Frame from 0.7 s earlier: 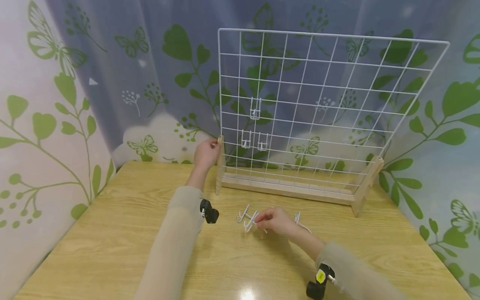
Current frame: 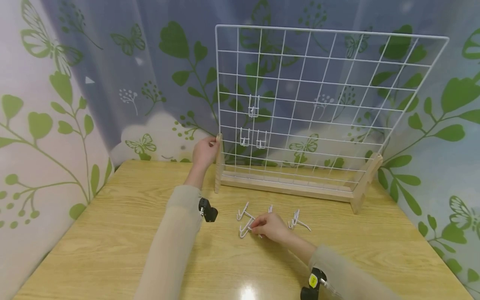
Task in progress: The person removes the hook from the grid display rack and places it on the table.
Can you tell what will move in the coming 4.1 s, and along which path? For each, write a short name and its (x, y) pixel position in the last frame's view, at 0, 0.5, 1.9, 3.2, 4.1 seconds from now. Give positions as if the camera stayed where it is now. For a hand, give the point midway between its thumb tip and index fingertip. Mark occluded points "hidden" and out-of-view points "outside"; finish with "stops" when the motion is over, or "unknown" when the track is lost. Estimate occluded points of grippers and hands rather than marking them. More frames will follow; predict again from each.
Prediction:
right hand: (251, 226) (250, 226) (265, 195) (269, 158) (264, 145)

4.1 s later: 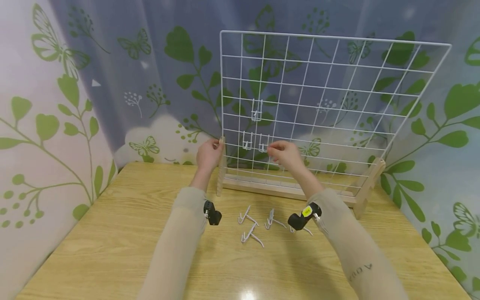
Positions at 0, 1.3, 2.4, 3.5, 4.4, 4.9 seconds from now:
white metal hook: (263, 145) (264, 145) (270, 152) (281, 177) (278, 210) (279, 223)
right hand: (267, 148) (260, 144) (269, 156) (283, 179) (282, 209) (283, 221)

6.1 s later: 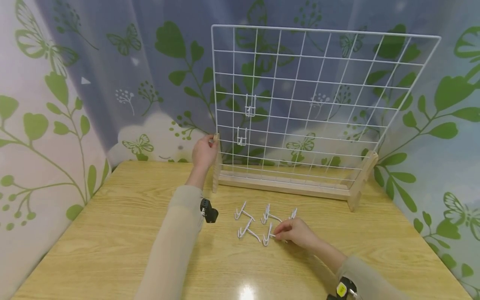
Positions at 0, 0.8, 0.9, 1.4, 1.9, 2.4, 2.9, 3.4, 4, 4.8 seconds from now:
right hand: (273, 232) (273, 230) (274, 231) (276, 220) (275, 192) (272, 172) (268, 153) (262, 139) (259, 113) (248, 106)

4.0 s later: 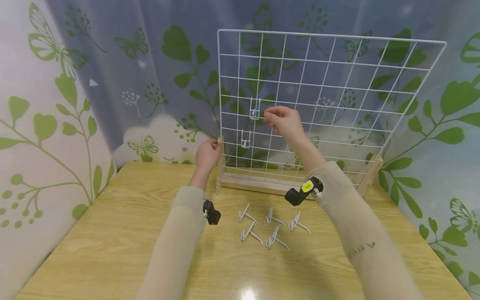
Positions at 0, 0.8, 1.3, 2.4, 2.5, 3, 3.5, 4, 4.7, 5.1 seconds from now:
white metal hook: (254, 111) (255, 110) (253, 111) (260, 106) (261, 108) (262, 125) (268, 139) (278, 163) (290, 197) (300, 216)
right hand: (263, 116) (253, 109) (251, 111) (259, 111) (260, 114) (262, 130) (270, 143) (281, 168) (293, 197) (301, 214)

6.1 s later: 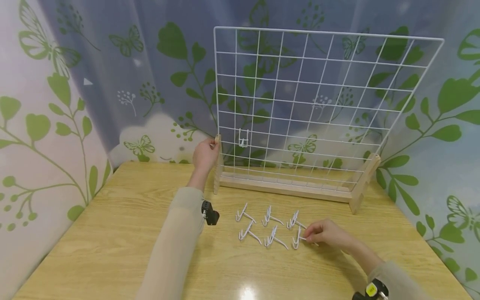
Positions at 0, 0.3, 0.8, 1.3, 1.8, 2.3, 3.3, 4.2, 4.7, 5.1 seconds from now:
right hand: (301, 234) (301, 235) (300, 236) (300, 236) (304, 210) (296, 183) (281, 153) (254, 134) (243, 136) (240, 139)

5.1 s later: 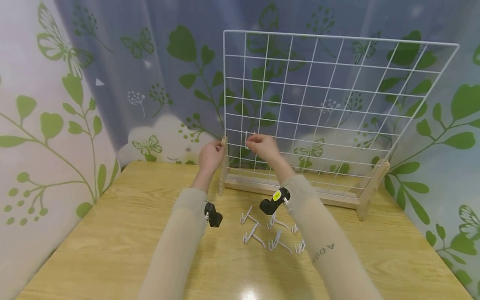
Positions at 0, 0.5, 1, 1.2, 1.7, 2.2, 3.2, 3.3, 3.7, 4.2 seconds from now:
white metal hook: (250, 142) (251, 140) (254, 144) (258, 150) (268, 171) (286, 190) (324, 226) (325, 228) (326, 234) (324, 238)
right hand: (247, 142) (248, 142) (255, 146) (259, 153) (270, 174) (289, 191) (325, 223) (326, 225) (327, 231) (324, 235)

